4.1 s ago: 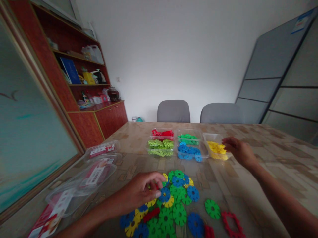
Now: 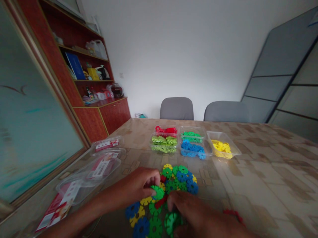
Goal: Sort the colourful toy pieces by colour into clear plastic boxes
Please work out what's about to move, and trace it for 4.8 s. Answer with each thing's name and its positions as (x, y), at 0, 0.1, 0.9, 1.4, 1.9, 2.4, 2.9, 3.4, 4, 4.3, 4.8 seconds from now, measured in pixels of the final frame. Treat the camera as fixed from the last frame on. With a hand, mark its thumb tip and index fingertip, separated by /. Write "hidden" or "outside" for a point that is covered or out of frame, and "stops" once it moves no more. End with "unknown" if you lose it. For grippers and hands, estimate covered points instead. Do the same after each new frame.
green flower discs: (172, 223) (172, 220) (188, 136) hidden hidden hidden hidden hidden hidden hidden hidden
blue flower discs: (198, 221) (198, 221) (198, 221) (198, 221) (197, 220) (196, 218) (191, 185) (192, 179) (188, 177) (186, 186) (180, 187)
blue flower discs: (132, 210) (132, 210) (132, 210) (132, 210) (134, 205) (132, 225) (141, 228) (152, 191) (154, 198) (157, 196) (163, 185)
left hand: (151, 193)/(155, 190) (154, 192)/(156, 188) (160, 178)/(164, 174) (136, 192)/(148, 175) (131, 213)/(138, 198) (135, 230)/(140, 220) (134, 234)/(145, 223) (150, 196)/(156, 187) (153, 204)/(154, 197) (156, 201)/(158, 198) (161, 189)/(162, 186)
right hand: outside/(171, 216) (181, 230)/(172, 211) (187, 136)/(188, 134) (193, 145)/(192, 145) unknown

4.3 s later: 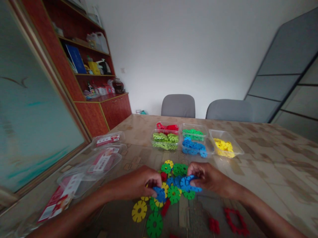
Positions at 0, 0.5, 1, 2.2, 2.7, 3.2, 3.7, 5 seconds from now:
blue flower discs: (188, 184) (181, 184) (183, 186) (182, 173) (198, 145) hidden hidden hidden
blue flower discs: (159, 193) (164, 182) (166, 180) hidden hidden hidden hidden hidden
yellow flower discs: (139, 211) (139, 211) (139, 211) (139, 211) (139, 211) (140, 211) (147, 199) (158, 186)
left hand: (157, 197)/(159, 195) (162, 185)/(163, 182) (163, 182)/(162, 180) (168, 183)/(167, 177) (150, 168)/(152, 167) (133, 214)/(144, 192) (142, 208)/(151, 194) (156, 196)/(164, 185)
right hand: (191, 184)/(190, 179) (187, 189)/(182, 182) (188, 189)/(185, 185) (185, 175)/(189, 171) (203, 140)/(201, 140) (190, 213)/(181, 206) (177, 233)/outside unknown

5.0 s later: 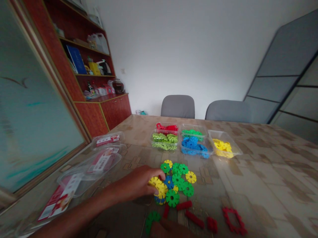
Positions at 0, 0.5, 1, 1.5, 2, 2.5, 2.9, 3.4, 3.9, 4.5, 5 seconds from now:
yellow flower discs: (157, 186) (157, 195) (154, 191) (162, 188) (171, 190) (209, 145) (223, 146) hidden hidden hidden hidden
yellow flower disc: (191, 177) (191, 177) (192, 178) (192, 183) (174, 188) hidden hidden hidden hidden hidden hidden
green flower discs: (165, 168) (165, 168) (165, 168) (165, 168) (165, 168) (165, 168) (165, 168) (165, 168) (164, 170) (164, 176) (168, 187)
left hand: (155, 195)/(164, 184) (155, 207)/(161, 192) (153, 201)/(156, 193) (163, 199)/(163, 189) (166, 194)/(165, 186) (164, 186)/(166, 182) (159, 176)/(162, 175) (159, 172)/(167, 164) (164, 178)/(169, 169) (166, 172)/(168, 168) (168, 185)/(173, 180)

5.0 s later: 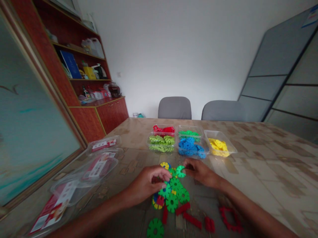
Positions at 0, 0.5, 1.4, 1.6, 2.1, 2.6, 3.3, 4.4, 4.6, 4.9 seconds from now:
green flower discs: (165, 190) (171, 217) (171, 223) (171, 225) (171, 232) (156, 187) (164, 186) hidden hidden hidden
green flower discs: (180, 172) (175, 182) (177, 182) (174, 183) (175, 180) (168, 187) (171, 180) (173, 174) (172, 180) (170, 180)
left hand: (165, 187)/(170, 182) (173, 221)/(175, 194) (167, 236)/(171, 212) outside/(172, 218) outside/(172, 231) (155, 187)/(155, 185) (162, 182)/(161, 179) (160, 185)/(164, 179) (160, 182)/(163, 177) (158, 185)/(163, 178)
right hand: (184, 171)/(186, 172) (179, 190)/(178, 184) (178, 188)/(176, 187) (176, 191)/(170, 183) (175, 189)/(175, 189) (168, 196)/(166, 189) (172, 184)/(176, 183) (177, 175)/(180, 176) (174, 183)/(174, 182) (171, 185)/(167, 178)

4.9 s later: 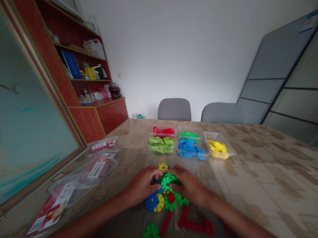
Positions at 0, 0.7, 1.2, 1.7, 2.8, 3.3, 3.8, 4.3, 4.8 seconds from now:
green flower discs: (169, 181) (170, 183) (172, 184) (194, 151) (189, 136) hidden hidden hidden hidden
lime green square frame piece: (154, 181) (154, 181) (154, 181) (154, 181) (154, 179) (152, 182) (155, 176) (153, 154) (158, 140)
left hand: (157, 187)/(163, 179) (158, 187)/(165, 185) (161, 186)/(161, 186) (156, 170)/(158, 174) (156, 178)/(163, 174) (150, 193)/(162, 177) (151, 183)/(164, 167) (150, 158)/(154, 145) (153, 141)/(157, 135)
right hand: (171, 187)/(166, 179) (174, 189)/(165, 180) (174, 194)/(170, 189) (194, 156)/(194, 156) (214, 222)/(197, 197) (183, 198)/(172, 180) (181, 193)/(177, 195) (187, 195)/(179, 193) (187, 194)/(179, 193)

